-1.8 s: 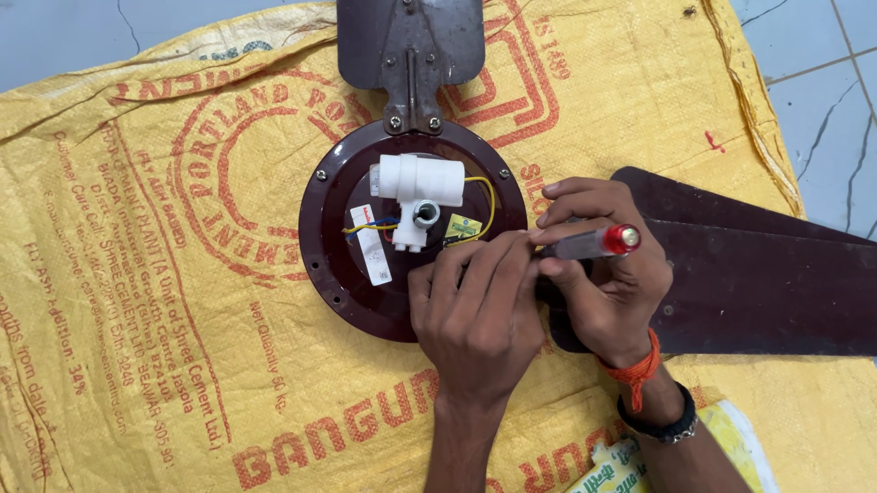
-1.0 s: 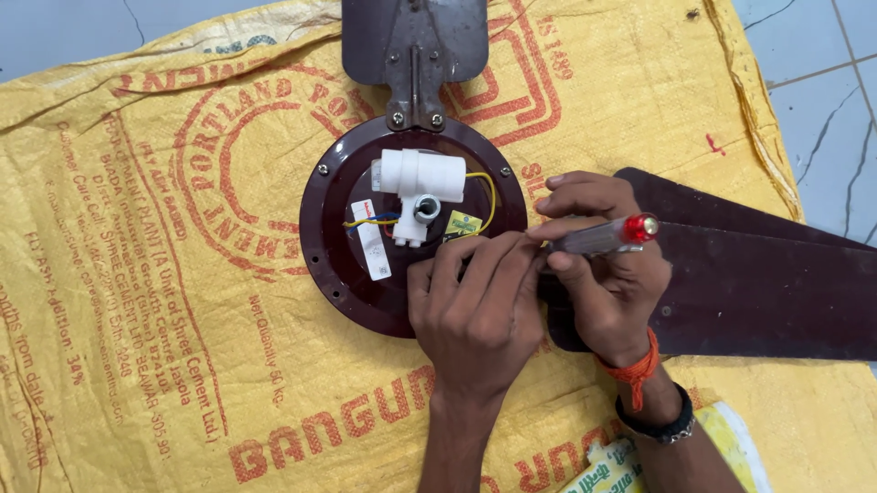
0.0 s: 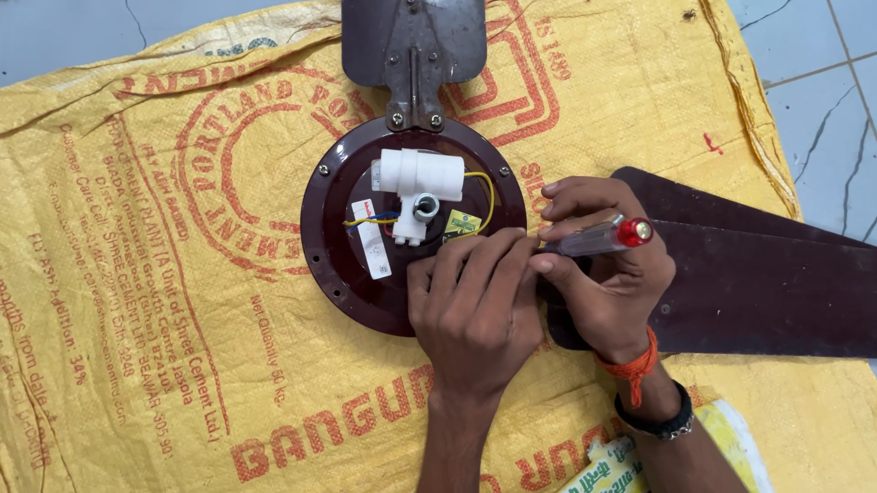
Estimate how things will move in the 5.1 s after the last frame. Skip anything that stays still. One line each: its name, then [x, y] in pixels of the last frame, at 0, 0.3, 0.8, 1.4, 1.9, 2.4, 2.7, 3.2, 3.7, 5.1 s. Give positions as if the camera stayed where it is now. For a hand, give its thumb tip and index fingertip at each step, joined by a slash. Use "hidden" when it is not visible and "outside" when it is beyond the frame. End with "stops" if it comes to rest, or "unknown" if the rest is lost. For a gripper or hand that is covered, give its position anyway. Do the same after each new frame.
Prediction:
clear tester screwdriver with red cap: [595, 240] [594, 244] [588, 237] [586, 244] [594, 225] [584, 231] [573, 236] [586, 239] [580, 240] [575, 239]
right hand: [528, 258]/[547, 229] [537, 255]/[535, 227] [540, 253]/[593, 190] [526, 256]/[552, 220] [535, 247]/[556, 224] [527, 251]/[548, 219] [531, 249]/[533, 229] [533, 250]/[533, 224] [529, 252]/[537, 231] [521, 262]/[541, 230]

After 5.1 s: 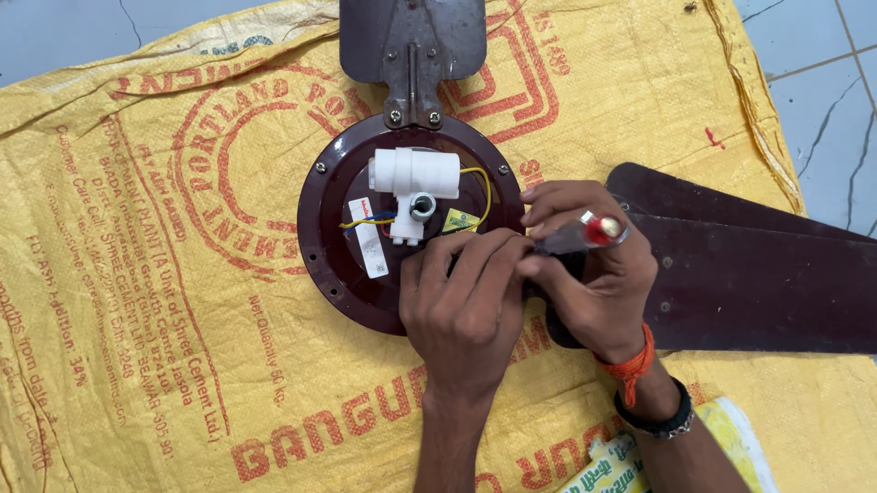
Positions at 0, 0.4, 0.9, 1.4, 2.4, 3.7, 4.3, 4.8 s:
clear tester screwdriver with red cap: [573, 238] [576, 229] [630, 188] [633, 184] [565, 210] [537, 238] [543, 349] [547, 293]
dark maroon fan blade: [736, 286] [736, 286] [736, 286] [736, 286] [736, 286] [741, 305] stops
left hand: [517, 251]/[513, 238] [516, 255]/[515, 231] [526, 253]/[512, 243] [520, 259]/[512, 240] [517, 240]/[516, 229] [507, 260]/[516, 250] [424, 270]/[423, 258] [432, 264]/[428, 252]
right hand: [519, 262]/[539, 229] [535, 246]/[527, 227] [601, 215]/[570, 207] [599, 208]/[571, 203] [556, 229]/[564, 220] [539, 252]/[540, 245] [556, 354]/[544, 329] [553, 305]/[538, 293]

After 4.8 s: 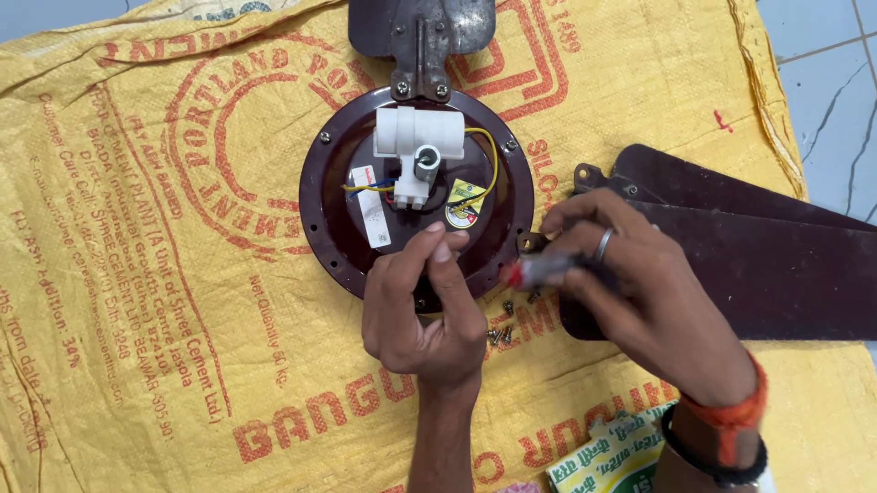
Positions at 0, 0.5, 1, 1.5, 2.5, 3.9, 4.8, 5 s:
clear tester screwdriver with red cap: [551, 270] [594, 188] [646, 242] [613, 261] [635, 225] [627, 241] [585, 251] [574, 268]
round maroon ceiling fan motor: [417, 200] [417, 200] [417, 200] [417, 200] [417, 200] [396, 191] [397, 184] [397, 176]
dark maroon fan blade: [744, 275] [775, 272] stops
dark maroon fan blade: [422, 22] [422, 22] [422, 22] [422, 22] [422, 22] [635, 23] [722, 76] [743, 151]
left hand: [436, 238]/[433, 226] [444, 237]/[442, 225] [459, 229]/[461, 216] [461, 227]/[463, 211] [460, 233]/[462, 217] [439, 262]/[442, 243] [467, 216]/[387, 179] [487, 215]/[396, 171]
right hand: [557, 282]/[541, 269] [580, 208]/[588, 209] [586, 292]/[564, 275] [571, 308]/[557, 287] [570, 210]/[565, 219] [571, 217]/[560, 224] [525, 240]/[522, 248] [516, 257]/[514, 259]

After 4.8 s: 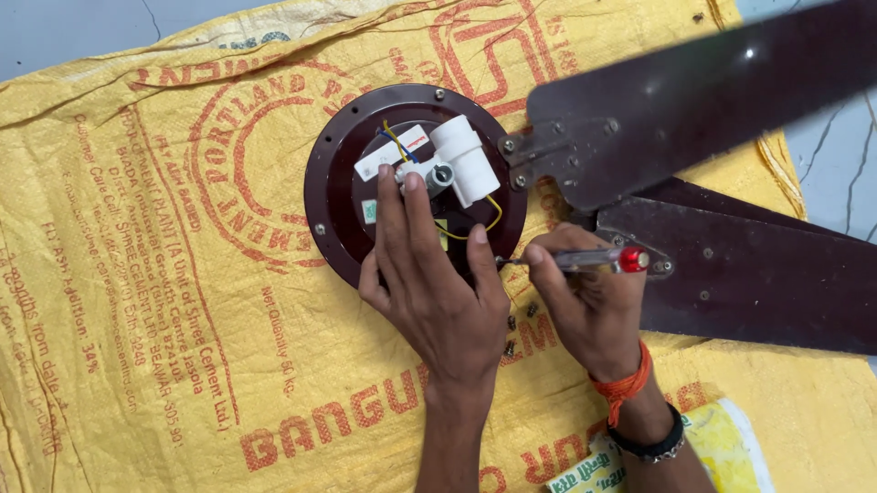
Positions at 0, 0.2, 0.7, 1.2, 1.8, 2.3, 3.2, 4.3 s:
clear tester screwdriver with red cap: [586, 260] [576, 275] [557, 224] [562, 216] [566, 217] [567, 220] [659, 227] [619, 215]
round maroon ceiling fan motor: [415, 193] [416, 186] [419, 185] [419, 182] [426, 176] [433, 192] [443, 197] [447, 189]
dark maroon fan blade: [699, 99] [720, 163] [724, 169] [729, 178] [741, 248] [740, 237] [746, 224] [746, 224]
left hand: [478, 224]/[408, 185] [496, 224]/[416, 179] [497, 227]/[428, 175] [476, 237]/[423, 209] [493, 229]/[435, 182] [491, 234]/[447, 207] [520, 239]/[540, 220] [536, 236]/[552, 224]
right hand: [531, 249]/[528, 257] [522, 264]/[521, 266] [541, 225]/[535, 175] [545, 236]/[546, 188] [551, 236]/[551, 186] [560, 245]/[547, 204] [621, 204]/[623, 175] [559, 222]/[576, 198]

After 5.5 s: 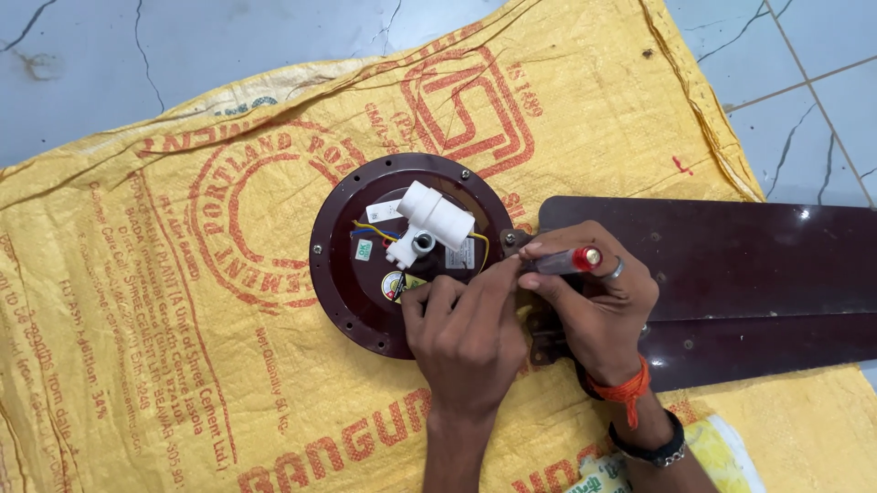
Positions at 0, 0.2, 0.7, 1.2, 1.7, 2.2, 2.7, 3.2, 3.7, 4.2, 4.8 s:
clear tester screwdriver with red cap: [562, 262] [558, 254] [552, 247] [563, 254] [549, 261] [554, 263] [559, 264] [567, 262] [563, 243] [569, 256] [582, 247]
right hand: [524, 271]/[536, 247] [532, 267]/[541, 238] [530, 268]/[535, 232] [518, 268]/[535, 245] [510, 281]/[521, 249] [514, 276]/[510, 250] [514, 276]/[518, 251] [515, 277]/[531, 250] [539, 255]/[544, 219] [517, 273]/[536, 233] [534, 261]/[550, 232]

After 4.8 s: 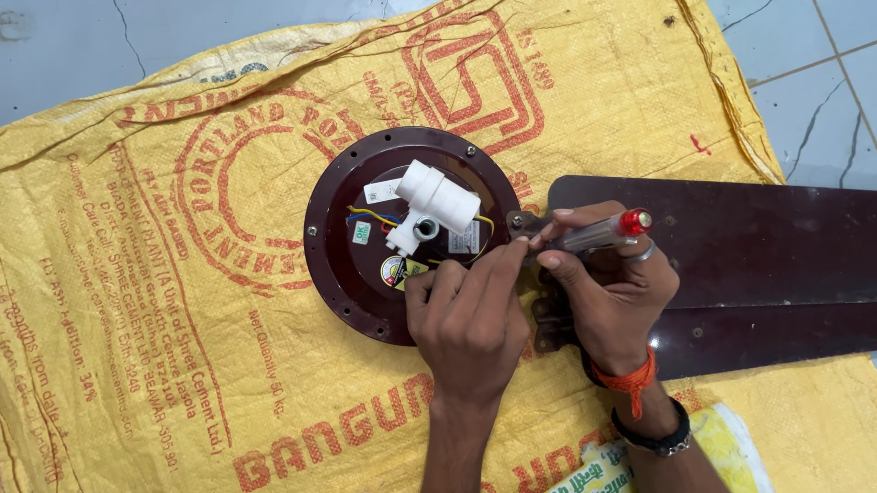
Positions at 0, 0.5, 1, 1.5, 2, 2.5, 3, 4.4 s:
clear tester screwdriver with red cap: [596, 234] [612, 240] [619, 261] [580, 258] [597, 258] [565, 269] [563, 263] [526, 260]
left hand: [504, 264]/[514, 238] [471, 275]/[466, 269] [433, 252]/[401, 218] [455, 267]/[425, 251] [453, 284]/[417, 228] [468, 270]/[421, 243] [482, 269]/[424, 237] [482, 275]/[418, 240]
right hand: [544, 248]/[562, 217] [552, 245]/[579, 226] [605, 262]/[598, 248] [588, 270]/[568, 236] [618, 266]/[579, 249] [572, 276]/[552, 255] [564, 269]/[558, 243] [513, 263]/[517, 244]

